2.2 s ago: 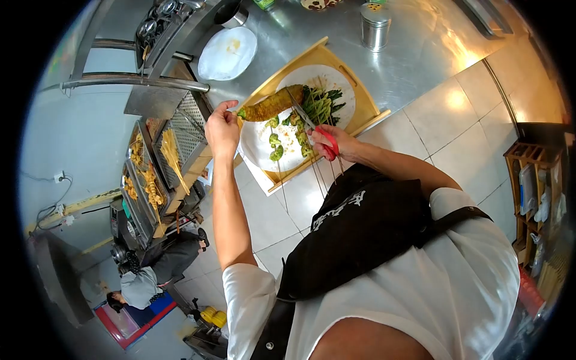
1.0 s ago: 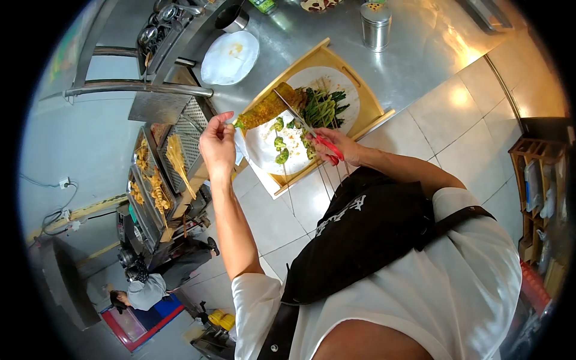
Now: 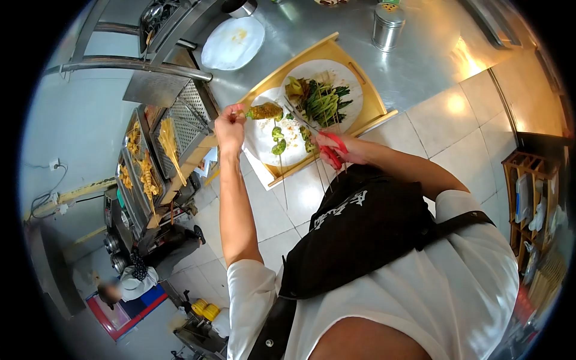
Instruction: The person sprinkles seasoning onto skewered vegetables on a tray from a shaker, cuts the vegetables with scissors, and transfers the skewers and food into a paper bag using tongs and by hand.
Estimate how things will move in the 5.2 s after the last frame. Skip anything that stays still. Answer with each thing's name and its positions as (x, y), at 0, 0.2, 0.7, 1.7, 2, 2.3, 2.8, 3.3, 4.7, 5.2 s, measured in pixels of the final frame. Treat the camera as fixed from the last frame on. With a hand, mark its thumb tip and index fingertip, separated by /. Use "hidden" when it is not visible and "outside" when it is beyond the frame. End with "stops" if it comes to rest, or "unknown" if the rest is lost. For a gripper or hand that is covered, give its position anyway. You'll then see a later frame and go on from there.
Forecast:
red-handled scissors: (318, 137) (311, 145) (309, 129) (318, 129) (304, 143) (305, 139) (310, 138) (315, 138) (374, 62) (364, 57)
grilled green pepper: (265, 112) (265, 112) (267, 102) (269, 113) (271, 112) (277, 111) hidden hidden hidden hidden
left hand: (242, 116)/(243, 106) (244, 115)/(245, 105) (243, 118)/(243, 106) (252, 122)/(251, 113) (256, 121)/(253, 112) (263, 120)/(259, 111) (263, 115)/(260, 107) (247, 124)/(243, 117) (234, 178)/(219, 186) (195, 175)/(183, 182)
right hand: (317, 136)/(313, 147) (314, 146)/(307, 158) (313, 141)/(306, 135) (320, 133)/(324, 144) (307, 147)/(304, 156) (304, 145)/(308, 151) (307, 148)/(309, 143) (306, 143)/(308, 141) (376, 73)/(386, 56) (377, 79)/(374, 57)

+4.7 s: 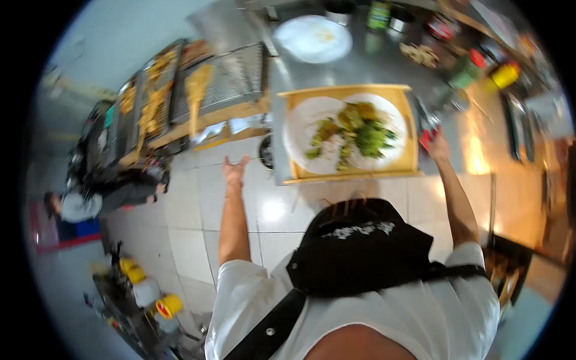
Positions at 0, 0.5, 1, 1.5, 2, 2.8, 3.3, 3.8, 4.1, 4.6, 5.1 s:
bunch of yellow tofu skin skewers: (196, 92) (197, 92) (199, 91) (196, 98) (196, 90) (202, 110) (205, 133) (194, 104) (195, 106) (202, 122) (182, 118)
left hand: (248, 158)/(225, 158) (212, 134)/(195, 133) (202, 114)/(206, 119) (199, 127)/(202, 134) (198, 122)/(204, 128) (204, 147)/(209, 152) (204, 173)/(211, 176) (193, 144)/(182, 134) (199, 148)/(188, 136) (208, 172)/(197, 159) (195, 160)/(194, 156)
right hand: (422, 135)/(435, 127) (422, 141)/(428, 123) (419, 166)/(424, 150) (404, 169)/(405, 155) (398, 173)/(400, 160) (397, 170)/(395, 159) (392, 166)/(388, 157) (391, 169)/(386, 157) (391, 172)/(387, 161) (391, 153)/(386, 137) (404, 149)/(404, 141)

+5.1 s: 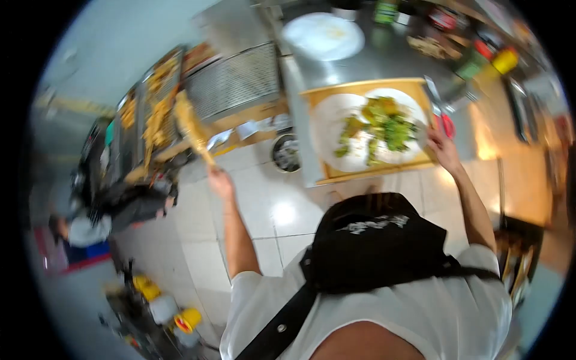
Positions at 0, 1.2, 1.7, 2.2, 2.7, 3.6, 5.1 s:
metal seasoning shaker: (460, 97) (479, 66) (429, 64) (402, 68) (419, 61) (415, 83) (377, 59)
bunch of yellow tofu skin skewers: (193, 126) (371, 127) (378, 135) (383, 134) (378, 132) (371, 132) (370, 126)
left hand: (213, 169)/(212, 164) (369, 186)/(375, 181) (373, 181)/(371, 170) (375, 180)/(371, 166) (378, 180)/(373, 169) (381, 165)/(373, 158) (378, 181)/(364, 174)
right hand: (429, 141)/(427, 132) (476, 62)/(480, 56) (409, 71)/(429, 42) (387, 76)/(416, 44) (401, 68)/(427, 41) (395, 86)/(413, 58) (368, 67)/(391, 39)

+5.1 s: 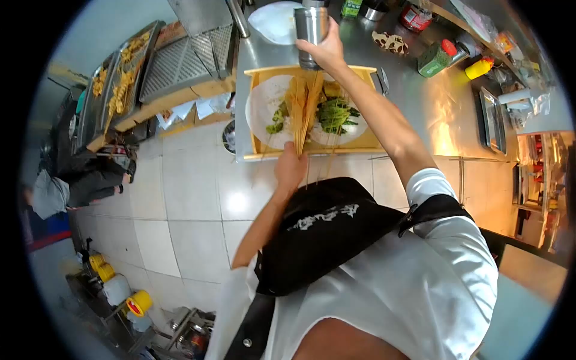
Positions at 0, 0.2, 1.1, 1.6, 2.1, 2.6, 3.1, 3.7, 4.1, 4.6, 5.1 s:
metal seasoning shaker: (311, 37) (333, 39) (322, 33) (320, 44) (329, 38) (336, 55) (338, 41) (314, 45) (345, 45) (338, 51) (352, 50)
bunch of yellow tofu skin skewers: (303, 104) (301, 99) (308, 108) (306, 109) (307, 105) (305, 107) (301, 106) (296, 107) (288, 108) (278, 113) (306, 103)
left hand: (306, 159)/(294, 152) (292, 147)/(292, 146) (305, 147)/(310, 148) (302, 153)/(300, 154) (299, 144)/(305, 149) (308, 147)/(304, 147) (309, 146)/(303, 146) (301, 147)/(297, 148) (293, 151)/(285, 152) (281, 163)/(276, 164) (294, 145)/(290, 144)
right hand: (301, 44)/(333, 20) (318, 40)/(348, 24) (301, 36)/(334, 14) (308, 50)/(336, 26) (311, 42)/(343, 24) (325, 53)/(348, 39) (323, 43)/(351, 28) (301, 49)/(327, 25) (330, 44)/(362, 33) (326, 56)/(360, 42) (336, 51)/(364, 39)

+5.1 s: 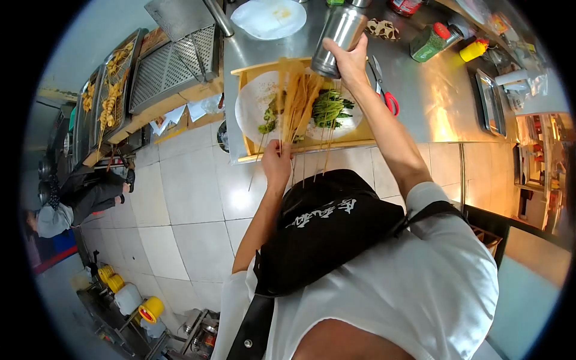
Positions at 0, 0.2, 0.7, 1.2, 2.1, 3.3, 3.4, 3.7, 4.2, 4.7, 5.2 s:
metal seasoning shaker: (339, 40) (330, 41) (304, 39) (312, 39) (303, 55) (288, 44) (305, 47) (298, 46) (324, 36) (325, 36) (272, 54)
bunch of yellow tofu skin skewers: (296, 99) (293, 104) (292, 104) (293, 102) (301, 114) (309, 113) (305, 115) (309, 113) (300, 100) (292, 107) (293, 118)
left hand: (287, 144)/(283, 143) (287, 143)/(282, 139) (293, 147)/(288, 143) (292, 147)/(284, 146) (296, 163)/(291, 151) (300, 160)/(289, 142) (302, 164)/(288, 147) (306, 164)/(292, 149) (293, 149)/(294, 149) (296, 150)/(304, 154) (304, 158)/(301, 160)
right hand: (322, 44)/(352, 28) (315, 44)/(345, 25) (288, 44)/(321, 20) (289, 46)/(316, 25) (290, 65)/(313, 34) (279, 54)/(307, 24) (279, 63)/(305, 28) (289, 56)/(320, 25) (308, 39)/(335, 21) (300, 44)/(321, 21) (268, 65)/(292, 29)

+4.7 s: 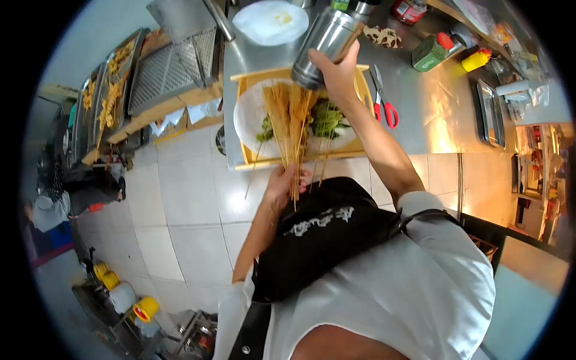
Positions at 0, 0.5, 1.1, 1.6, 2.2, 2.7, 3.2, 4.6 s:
metal seasoning shaker: (326, 48) (271, 64) (264, 75) (295, 52) (321, 68) (320, 50) (314, 48) (412, 78)
bunch of yellow tofu skin skewers: (290, 117) (291, 128) (292, 134) (283, 114) (286, 119) (287, 114) (245, 107) (272, 105)
left hand: (293, 160)/(301, 164) (300, 169)/(298, 170) (295, 169)/(290, 162) (270, 161)/(273, 162) (274, 169)/(270, 160) (279, 161)/(274, 156) (242, 155)/(241, 157) (262, 155)/(256, 149)
right hand: (299, 56)/(323, 31) (267, 76)/(292, 38) (257, 90)/(277, 50) (280, 60)/(310, 29) (307, 73)/(335, 48) (302, 54)/(333, 31) (301, 51)/(323, 36) (424, 84)/(413, 71)

